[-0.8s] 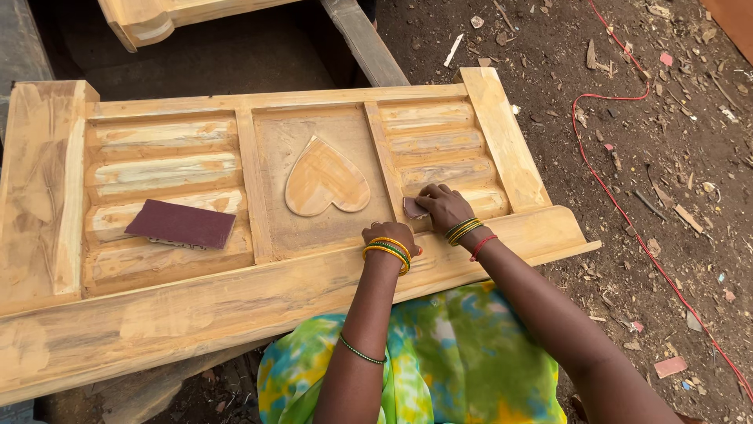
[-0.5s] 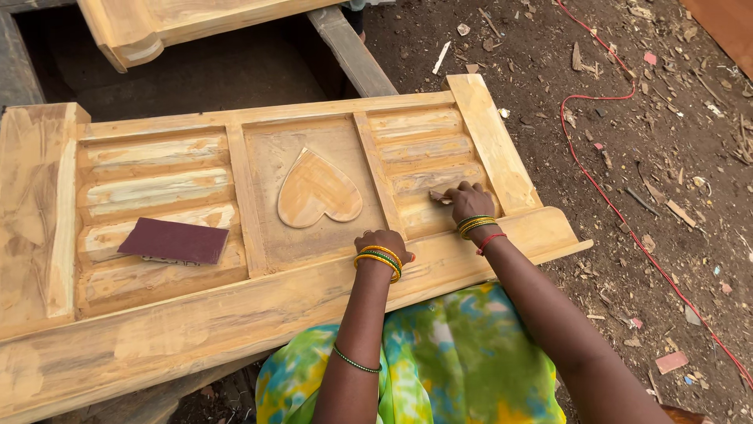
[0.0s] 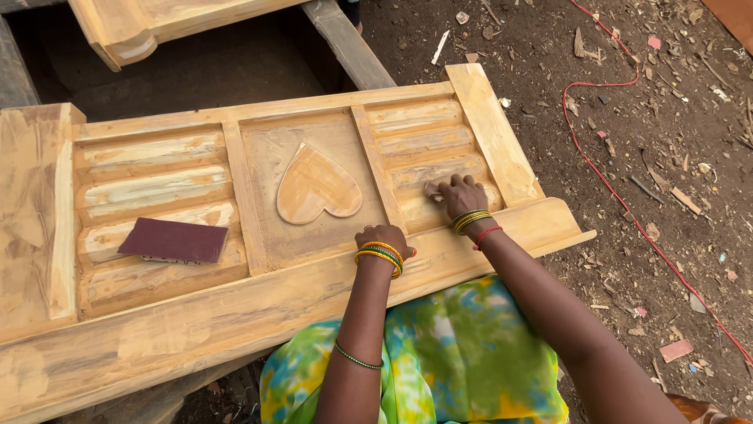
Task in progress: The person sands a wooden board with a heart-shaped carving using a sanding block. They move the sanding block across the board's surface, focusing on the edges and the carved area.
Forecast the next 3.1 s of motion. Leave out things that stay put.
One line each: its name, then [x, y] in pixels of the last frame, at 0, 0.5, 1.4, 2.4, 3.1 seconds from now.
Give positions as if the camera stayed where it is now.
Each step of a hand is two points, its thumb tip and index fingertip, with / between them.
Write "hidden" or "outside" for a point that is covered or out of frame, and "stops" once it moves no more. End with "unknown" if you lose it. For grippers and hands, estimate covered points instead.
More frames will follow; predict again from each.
small folded piece of sandpaper: [434, 190] [431, 198] [456, 191] [455, 193] [430, 201]
right hand: [446, 195]/[439, 192] [444, 202]/[435, 196] [468, 194]/[460, 187] [466, 196]/[460, 190] [442, 204]/[437, 203]

